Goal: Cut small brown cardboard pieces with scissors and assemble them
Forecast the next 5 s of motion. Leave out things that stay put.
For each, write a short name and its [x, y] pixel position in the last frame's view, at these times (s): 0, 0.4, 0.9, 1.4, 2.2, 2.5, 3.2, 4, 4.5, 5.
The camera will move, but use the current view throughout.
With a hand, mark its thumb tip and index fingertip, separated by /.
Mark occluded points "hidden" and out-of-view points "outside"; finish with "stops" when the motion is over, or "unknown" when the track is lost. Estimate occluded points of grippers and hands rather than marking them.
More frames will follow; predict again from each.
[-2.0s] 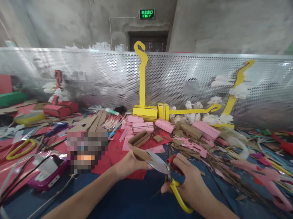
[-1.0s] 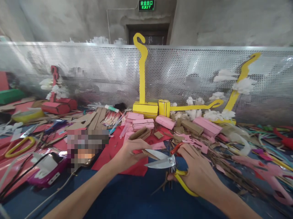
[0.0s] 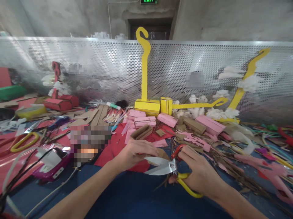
scissors with red and yellow handles: [172, 167] [174, 169] [174, 169] [185, 160] [183, 161] [184, 163] [185, 164] [187, 166] [188, 144] [189, 141]
small brown cardboard piece: [151, 156] [157, 156] [158, 158] [156, 149] [157, 150] [157, 151] [158, 153] [158, 154] [156, 144] [150, 138]
left hand: [155, 158]/[160, 157] [154, 160]/[162, 159] [154, 160]/[162, 160] [151, 151]/[157, 150] [152, 152]/[157, 150] [152, 153]/[157, 152] [153, 155]/[158, 153] [153, 156]/[159, 155] [150, 144]/[153, 140] [149, 137]/[148, 130]
right hand: [168, 175]/[177, 164] [172, 172]/[180, 167] [173, 168]/[181, 169] [183, 161]/[189, 151] [182, 162]/[189, 157] [182, 165]/[191, 160] [183, 170]/[199, 170] [186, 164]/[192, 166] [185, 149]/[191, 142] [184, 146]/[190, 142]

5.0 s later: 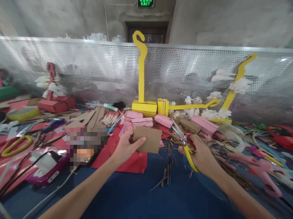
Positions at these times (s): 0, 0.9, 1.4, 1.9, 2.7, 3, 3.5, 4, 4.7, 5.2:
scissors with red and yellow handles: [185, 141] [181, 152] [180, 151] [172, 155] [170, 161] [176, 156] [172, 166] [171, 174] [172, 171] [169, 178]
small brown cardboard piece: [147, 139] [146, 135] [143, 132] [147, 140] [150, 146] [147, 142] [141, 150] [138, 157] [137, 158] [138, 162]
left hand: [146, 138]/[145, 131] [144, 134]/[141, 128] [143, 136]/[137, 129] [151, 146]/[149, 135] [156, 155]/[155, 142] [152, 149]/[151, 140] [148, 158]/[143, 151] [143, 155]/[143, 157] [140, 157]/[142, 160] [144, 168]/[144, 163]
right hand: [180, 146]/[186, 142] [178, 156]/[185, 156] [176, 157]/[184, 157] [171, 164]/[176, 162] [170, 173]/[176, 173] [172, 167]/[176, 162] [172, 185]/[177, 168] [172, 195]/[176, 176] [175, 186]/[177, 173] [171, 203]/[174, 179]

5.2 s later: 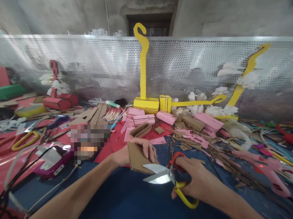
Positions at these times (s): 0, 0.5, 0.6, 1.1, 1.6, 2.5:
left hand: [145, 163]/[145, 159] [144, 163]/[145, 160] [144, 162]/[145, 159] [142, 169]/[148, 163] [142, 170]/[147, 165] [144, 174]/[149, 167]
right hand: [172, 198]/[175, 175] [171, 187]/[182, 177] [172, 180]/[181, 173] [169, 192]/[175, 174] [167, 199]/[177, 182] [166, 196]/[172, 175]

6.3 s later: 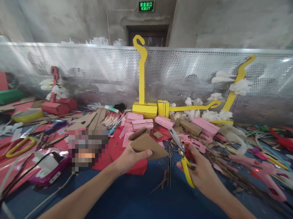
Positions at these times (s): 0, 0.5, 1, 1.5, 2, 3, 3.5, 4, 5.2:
scissors with red and yellow handles: [182, 152] [175, 161] [174, 162] [173, 162] [175, 158] [176, 158] [177, 160] [175, 160] [179, 154]
small brown cardboard piece: [149, 147] [146, 145] [143, 144] [142, 143] [142, 143] [143, 143] [143, 143] [144, 141] [143, 136]
right hand: [179, 161]/[182, 156] [174, 174]/[179, 168] [171, 175]/[179, 169] [171, 176]/[180, 170] [178, 167]/[180, 157] [178, 162]/[182, 158] [180, 162]/[182, 159] [175, 168]/[178, 158] [175, 162]/[180, 160]

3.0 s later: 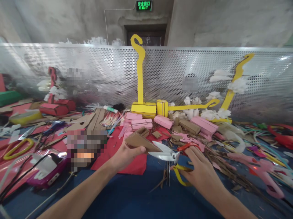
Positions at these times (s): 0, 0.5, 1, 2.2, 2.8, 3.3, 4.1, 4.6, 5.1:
scissors with red and yellow handles: [174, 157] [175, 159] [174, 159] [177, 153] [177, 153] [178, 154] [169, 164] [168, 164] [172, 157]
small brown cardboard piece: [142, 143] [141, 143] [143, 141] [141, 136] [146, 135] [144, 141] [151, 151] [152, 151] [152, 148]
left hand: [146, 148]/[145, 126] [146, 147]/[144, 126] [144, 145]/[145, 135] [142, 140]/[144, 132] [145, 149]/[147, 130] [142, 137]/[139, 127] [147, 146]/[146, 136] [148, 147]/[148, 140] [146, 145]/[146, 137]
right hand: [177, 161]/[180, 157] [179, 161]/[180, 158] [173, 167]/[176, 157] [173, 161]/[179, 159] [173, 161]/[178, 159] [173, 162]/[176, 156] [165, 176]/[175, 170] [164, 180]/[174, 173] [168, 171]/[174, 165]

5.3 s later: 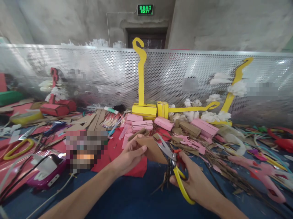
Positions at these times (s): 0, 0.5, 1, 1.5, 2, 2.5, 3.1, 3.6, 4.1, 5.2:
scissors with red and yellow handles: [174, 159] [172, 165] [172, 164] [178, 157] [176, 159] [176, 159] [176, 162] stops
small brown cardboard piece: [152, 150] [154, 153] [154, 152] [146, 149] [147, 150] [148, 150] [149, 152] stops
left hand: [147, 147]/[146, 139] [149, 149]/[147, 142] [148, 149]/[147, 142] [147, 141]/[148, 137] [148, 145]/[148, 147] [147, 147]/[148, 147] [147, 150]/[149, 150] [148, 150]/[148, 151] [148, 153]/[151, 153] [148, 152]/[151, 153]
right hand: [170, 176]/[173, 161] [169, 178]/[179, 174] [169, 174]/[179, 175] [177, 168]/[179, 159] [176, 172]/[182, 166] [177, 172]/[183, 165] [176, 175]/[183, 168] [177, 172]/[186, 171] [176, 177]/[181, 168] [177, 174]/[183, 168]

